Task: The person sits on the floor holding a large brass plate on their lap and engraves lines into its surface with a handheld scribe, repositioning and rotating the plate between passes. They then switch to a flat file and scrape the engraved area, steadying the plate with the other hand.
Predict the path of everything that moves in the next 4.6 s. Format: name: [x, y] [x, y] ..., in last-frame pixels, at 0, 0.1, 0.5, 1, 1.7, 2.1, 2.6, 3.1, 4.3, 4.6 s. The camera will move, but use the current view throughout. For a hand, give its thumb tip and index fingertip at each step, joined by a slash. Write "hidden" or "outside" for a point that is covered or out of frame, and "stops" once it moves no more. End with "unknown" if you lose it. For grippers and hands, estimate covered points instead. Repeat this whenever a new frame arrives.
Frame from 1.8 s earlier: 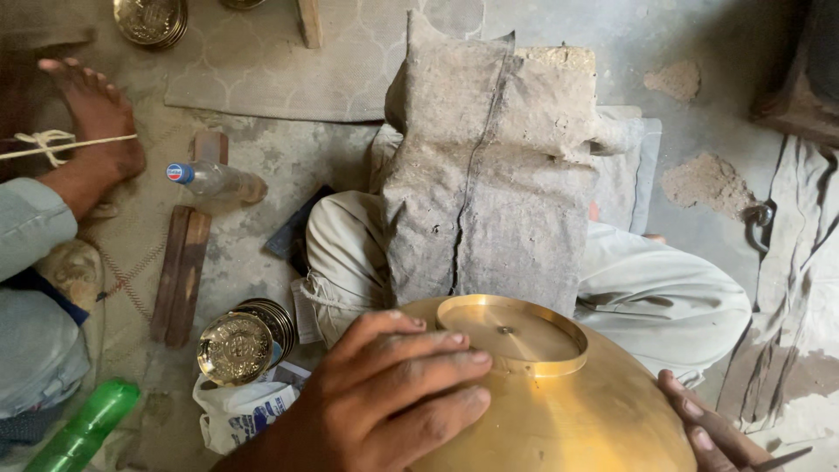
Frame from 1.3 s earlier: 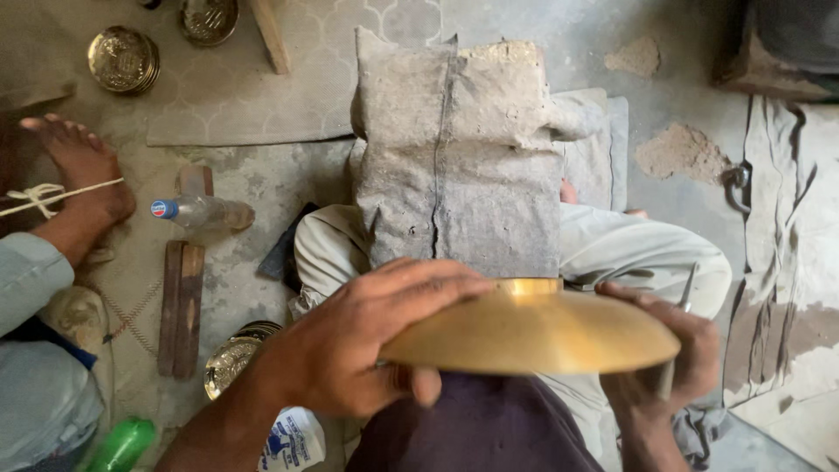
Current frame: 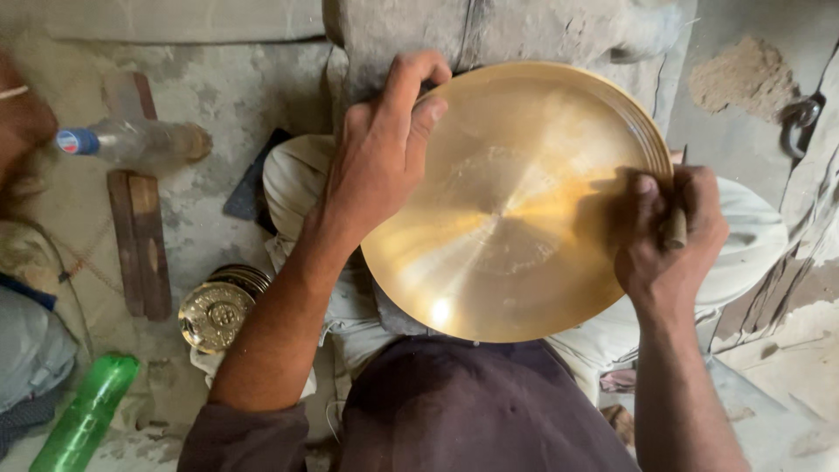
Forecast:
large brass plate: [514, 203] [516, 199] [511, 196] [516, 195] [518, 193] [515, 193] [517, 197] [517, 197] [497, 207] [503, 197]
pointed metal scribe: [679, 210] [677, 219] [587, 241] [573, 219] [569, 222] [568, 232] [567, 240] [563, 252] [664, 320] [714, 199]
left hand: [439, 101]/[434, 71] [436, 101]/[436, 74] [387, 192]/[359, 155] [383, 208]/[374, 183] [382, 209]/[378, 182] [381, 208]/[376, 179] [381, 210]/[383, 189] [381, 211]/[378, 189] [341, 194]/[331, 161] [380, 286]/[386, 265]
right hand: [653, 175]/[657, 180] [670, 183]/[670, 176] [570, 228]/[574, 208] [544, 207]/[554, 197] [531, 214]/[546, 207] [532, 223]/[541, 215] [537, 230]/[542, 225] [532, 247]/[538, 240] [642, 305]/[641, 295] [669, 173]/[679, 169]

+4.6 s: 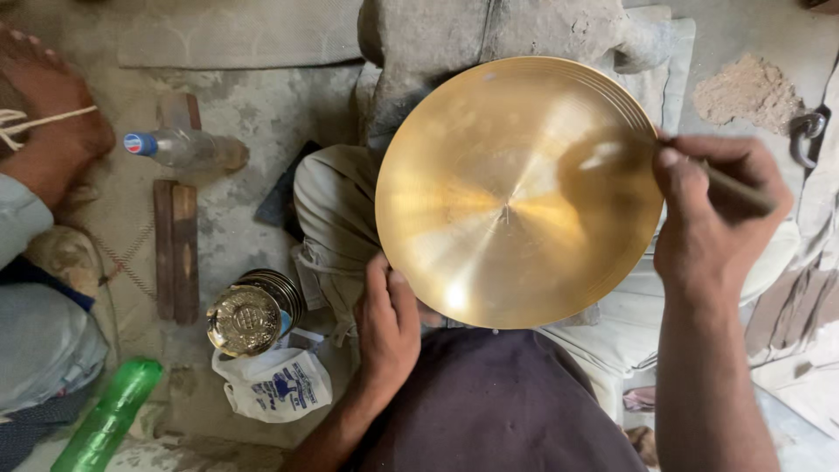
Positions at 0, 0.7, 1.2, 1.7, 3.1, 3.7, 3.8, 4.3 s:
pointed metal scribe: [718, 178] [556, 226] [565, 219] [562, 217] [549, 257] [591, 245] [593, 243] [582, 246]
left hand: [402, 276]/[408, 259] [392, 239]/[388, 238] [383, 240]/[390, 228] [384, 237]/[394, 224] [386, 238]/[397, 223] [371, 212]/[383, 210] [372, 192]/[378, 199] [378, 245]/[389, 248]
right hand: [674, 157]/[683, 153] [539, 222]/[542, 205] [548, 210]/[552, 203] [539, 210]/[547, 203] [528, 248]/[531, 242] [571, 238]/[566, 223] [580, 238]/[575, 221] [568, 237]/[568, 228]

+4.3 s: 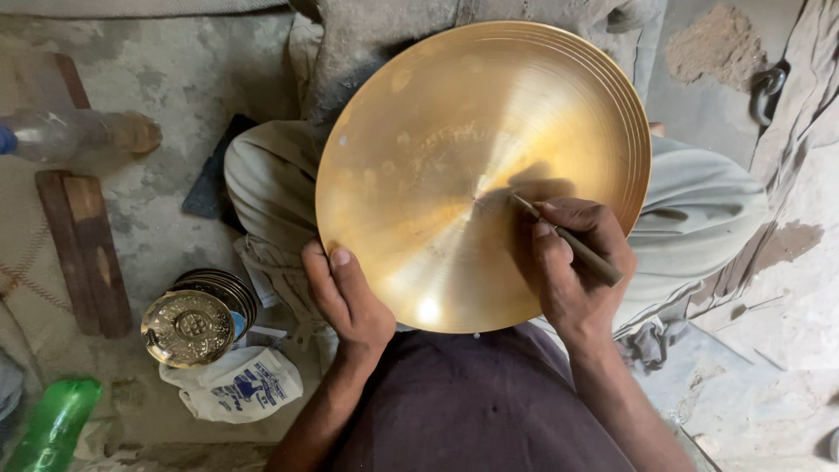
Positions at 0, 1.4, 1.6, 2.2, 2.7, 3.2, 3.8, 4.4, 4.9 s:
large brass plate: [482, 178] [486, 172] [489, 172] [485, 186] [446, 186] [488, 114] [508, 179] stops
pointed metal scribe: [566, 239] [545, 260] [542, 262] [715, 297] [640, 277] [662, 153] [596, 213] [609, 261] [586, 236]
left hand: [338, 252]/[352, 251] [339, 254]/[358, 252] [340, 255]/[361, 256] [349, 106]/[339, 82] [371, 313]/[329, 269] [419, 274]/[391, 232] [370, 200]/[338, 165] [364, 173]/[348, 135] [357, 177]/[343, 136]
right hand: [552, 229]/[551, 218] [526, 250]/[525, 241] [525, 252]/[522, 244] [689, 281]/[687, 272] [623, 261]/[622, 249] [650, 129]/[653, 123] [573, 220]/[567, 193] [590, 250]/[590, 244] [562, 222]/[572, 221]

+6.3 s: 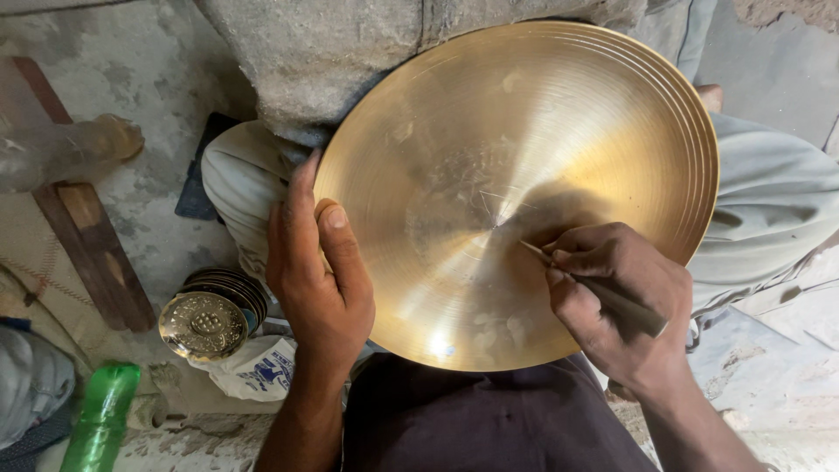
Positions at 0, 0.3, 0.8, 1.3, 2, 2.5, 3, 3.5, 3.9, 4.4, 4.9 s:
pointed metal scribe: [594, 287] [582, 297] [671, 304] [782, 370] [608, 253] [608, 259] [610, 264] [596, 282] [594, 292] [633, 297] [783, 348]
left hand: [334, 209]/[313, 160] [331, 212]/[315, 160] [326, 199]/[315, 145] [324, 273]/[275, 220] [340, 247]/[347, 206] [335, 248]/[355, 233] [336, 249]/[354, 223] [338, 249]/[357, 238] [339, 251]/[357, 234] [330, 249]/[339, 203] [330, 254]/[265, 205]
right hand: [557, 272]/[566, 269] [545, 285]/[557, 282] [644, 283]/[641, 272] [751, 346]/[752, 347] [585, 242]/[587, 231] [580, 246]/[587, 233] [584, 250]/[588, 242] [567, 264]/[573, 264] [558, 276]/[568, 274] [608, 281]/[607, 270] [749, 326]/[749, 323]

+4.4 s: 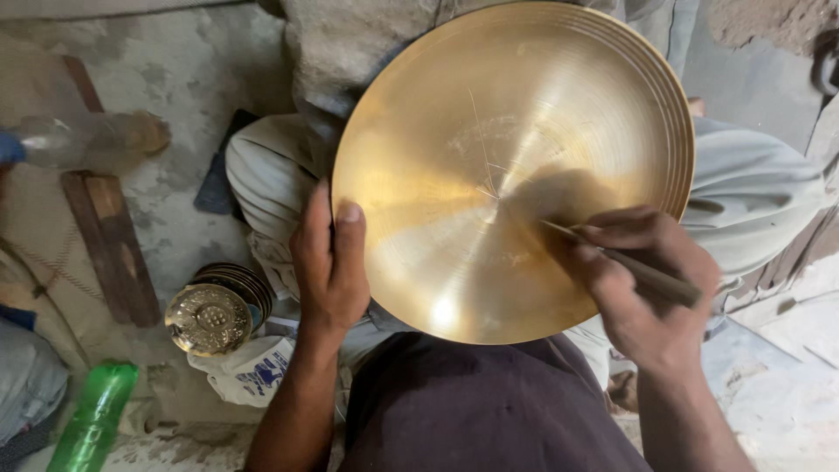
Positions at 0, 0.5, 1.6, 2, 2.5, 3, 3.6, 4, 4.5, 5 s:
large brass plate: [510, 174] [506, 198] [502, 178] [505, 172] [505, 174] [500, 190] [498, 194] [489, 191] stops
pointed metal scribe: [623, 262] [767, 316] [591, 242] [586, 253] [576, 267] [688, 288] [808, 203] hidden hidden hidden
left hand: [344, 208]/[353, 173] [342, 220]/[287, 168] [349, 236]/[343, 187] [354, 235]/[343, 184] [355, 236]/[347, 183] [324, 196]/[327, 157] [342, 250]/[327, 208] [270, 252]/[241, 221] [263, 300]/[226, 271] [449, 392]/[441, 363]
right hand: [599, 248]/[599, 240] [734, 297]/[734, 294] [567, 228]/[575, 225] [562, 241]/[569, 238] [551, 260]/[553, 252] [665, 257]/[673, 258] [792, 171]/[787, 172] [683, 318]/[681, 328] [574, 344]/[595, 332] [785, 370]/[767, 364]

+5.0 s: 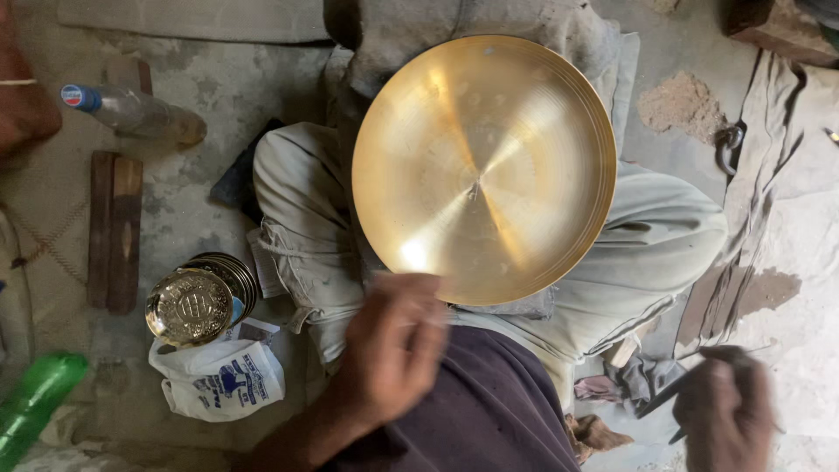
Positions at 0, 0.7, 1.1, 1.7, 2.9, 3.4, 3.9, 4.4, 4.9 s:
metal divider compass: [695, 388] [546, 391] [524, 161] [523, 136] [560, 200] [591, 149] [535, 163] [528, 167] [510, 167]
left hand: [439, 311]/[434, 285] [477, 376]/[466, 395] [473, 197]/[462, 180] [464, 162]/[469, 123] [458, 176]/[455, 170] [495, 231]/[499, 225] [456, 159]/[465, 123] [444, 164]/[456, 133] [429, 172]/[446, 144]
right hand: [715, 359]/[702, 359] [557, 397]/[541, 376] [576, 142]/[536, 150] [551, 112]/[543, 145] [608, 202]/[569, 159] [652, 169]/[596, 187] [658, 146]/[584, 209] [648, 154]/[583, 215] [582, 141]/[550, 191]

